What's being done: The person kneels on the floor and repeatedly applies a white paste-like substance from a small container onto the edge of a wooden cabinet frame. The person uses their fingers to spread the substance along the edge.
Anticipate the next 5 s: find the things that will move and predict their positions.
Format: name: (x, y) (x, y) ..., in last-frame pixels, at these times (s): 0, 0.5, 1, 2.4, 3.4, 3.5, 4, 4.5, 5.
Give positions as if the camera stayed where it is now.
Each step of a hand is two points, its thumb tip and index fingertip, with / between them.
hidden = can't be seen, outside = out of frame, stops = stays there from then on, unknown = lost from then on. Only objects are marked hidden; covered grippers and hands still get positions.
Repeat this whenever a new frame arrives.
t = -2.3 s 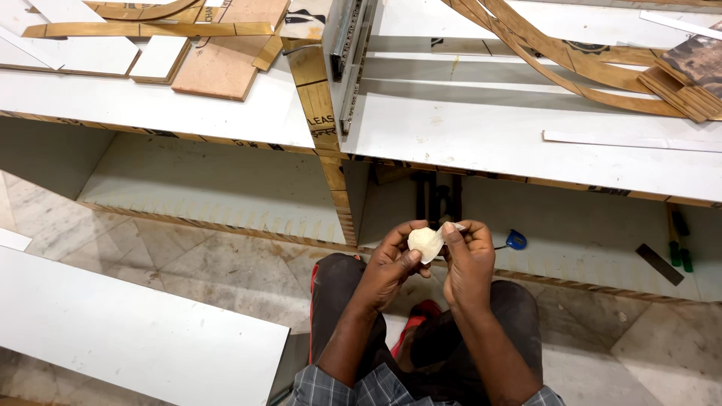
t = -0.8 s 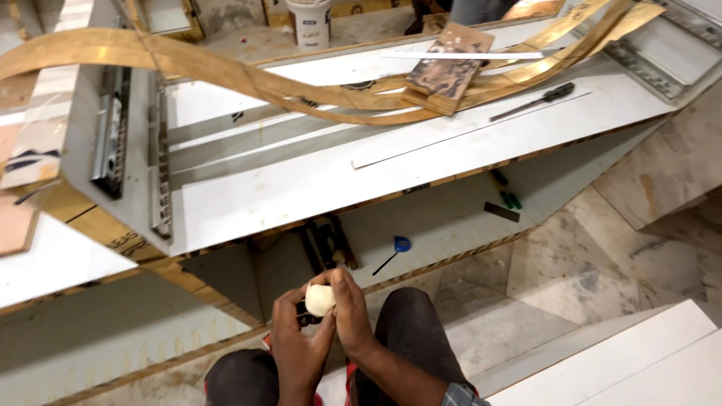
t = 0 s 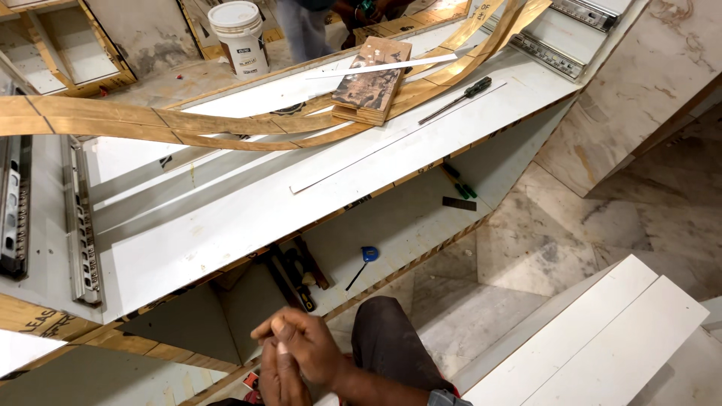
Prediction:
left hand: (281, 350)/(292, 332) (283, 302)/(296, 297) (403, 239)/(402, 230) (534, 35)/(539, 62) (610, 0)/outside outside (619, 5)/outside (612, 5)/outside (611, 1)/outside
right hand: (277, 320)/(260, 336) (298, 293)/(285, 300) (410, 214)/(390, 201) outside outside outside outside outside (592, 1)/(585, 0)

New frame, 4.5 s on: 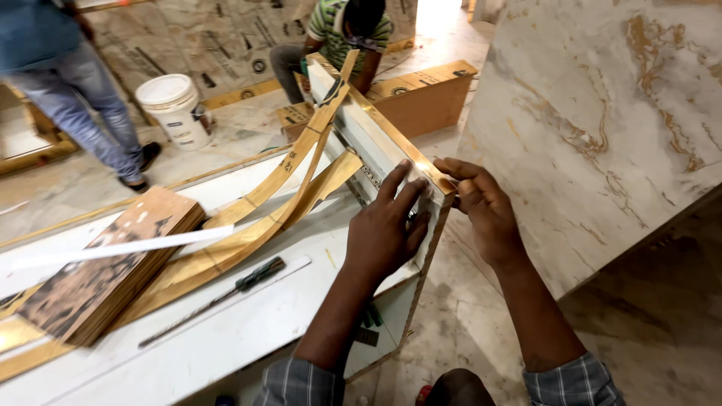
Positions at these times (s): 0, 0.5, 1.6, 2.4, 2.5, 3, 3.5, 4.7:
cream ball of masking tape: hidden hidden hidden (425, 255) (417, 266) (422, 248) (449, 258) (441, 279)
left hand: (426, 219)/(422, 186) (428, 209)/(420, 186) (432, 202)/(421, 202) (416, 223)/(422, 224) (397, 226)/(415, 237) (436, 245)/(421, 224) (465, 274)/(431, 223) (459, 295)/(437, 255)
right hand: (467, 183)/(447, 165) (436, 179)/(429, 174) (434, 226)/(458, 197) (459, 187)/(454, 191) (455, 184)/(452, 188) (451, 179)/(450, 177) (487, 219)/(476, 215) (464, 280)/(453, 263)

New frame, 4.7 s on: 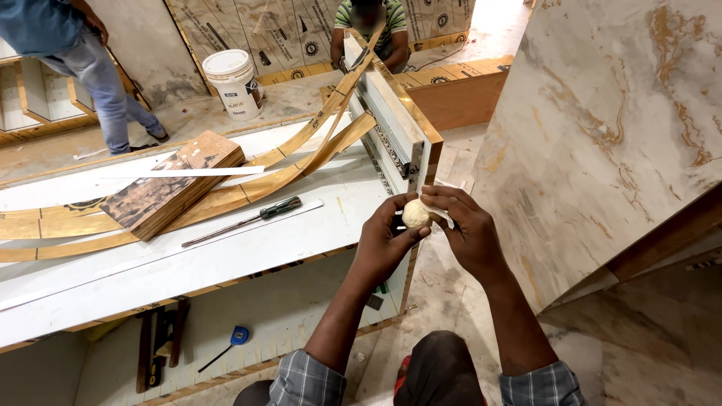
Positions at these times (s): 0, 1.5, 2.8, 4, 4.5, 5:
cream ball of masking tape: (415, 214) (421, 219) (428, 161) (429, 163) (424, 167) (425, 169)
left hand: (429, 229)/(417, 197) (444, 211)/(432, 208) (442, 163)/(428, 140) (444, 167)/(429, 141) (439, 172)/(428, 147) (441, 174)/(430, 150)
right hand: (436, 218)/(426, 199) (438, 223)/(436, 212) (433, 156)/(424, 153) (425, 155)/(421, 150) (426, 157)/(424, 158) (425, 160)/(419, 148)

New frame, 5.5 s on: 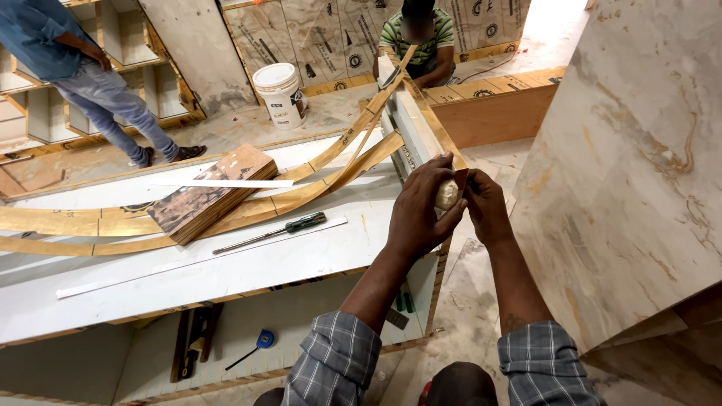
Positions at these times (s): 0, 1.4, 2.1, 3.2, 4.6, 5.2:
cream ball of masking tape: (447, 195) (433, 183) (431, 179) (400, 266) hidden (431, 253)
left hand: (463, 203)/(452, 177) (454, 195)/(443, 170) (453, 187)/(443, 166) (414, 284)/(411, 245) (411, 273)/(428, 274) (445, 255)/(427, 216)
right hand: (459, 182)/(455, 180) (473, 215)/(470, 208) (361, 294)/(363, 281) (427, 279)/(434, 276) (430, 279)/(428, 271) (463, 213)/(453, 197)

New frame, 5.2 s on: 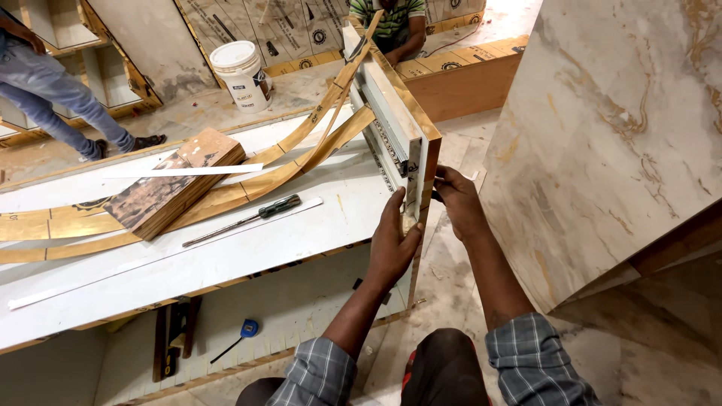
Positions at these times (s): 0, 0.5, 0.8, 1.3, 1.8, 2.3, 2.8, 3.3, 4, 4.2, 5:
left hand: (421, 225)/(401, 187) (408, 223)/(400, 188) (406, 223)/(402, 189) (404, 224)/(401, 191) (404, 223)/(401, 192) (411, 223)/(398, 187) (412, 225)/(398, 188) (415, 227)/(397, 188) (417, 233)/(395, 186) stops
right hand: (436, 182)/(426, 168) (432, 174)/(424, 168) (427, 168)/(420, 157) (428, 162)/(424, 159) (431, 174)/(426, 170) (432, 173)/(423, 167) (424, 163)/(419, 160) (423, 165)/(418, 163) (426, 169)/(423, 170) (446, 184)/(440, 184) (435, 191)/(434, 186)

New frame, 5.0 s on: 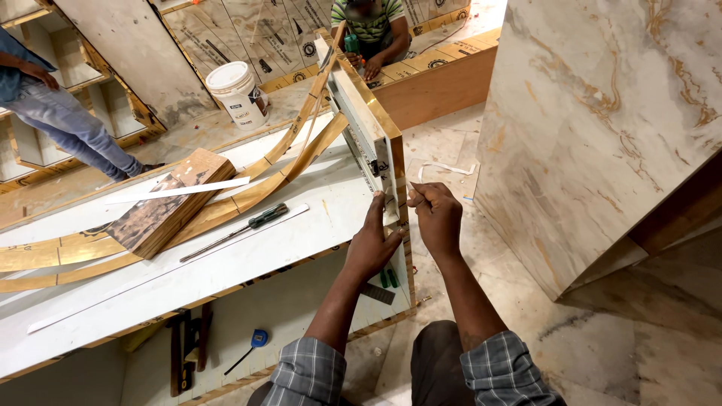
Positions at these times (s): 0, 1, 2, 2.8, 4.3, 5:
cream ball of masking tape: hidden (375, 241) (397, 241) (393, 244) (414, 259) (369, 218)
left hand: (402, 232)/(378, 192) (356, 222)/(381, 222) (386, 233)/(391, 220) (375, 235)/(391, 226) (430, 249)/(428, 249) (384, 210)/(382, 212)
right hand: (413, 191)/(412, 185) (402, 236)/(397, 240) (401, 244)/(403, 247) (405, 249)/(409, 234) (442, 244)/(438, 246) (419, 230)/(417, 215)

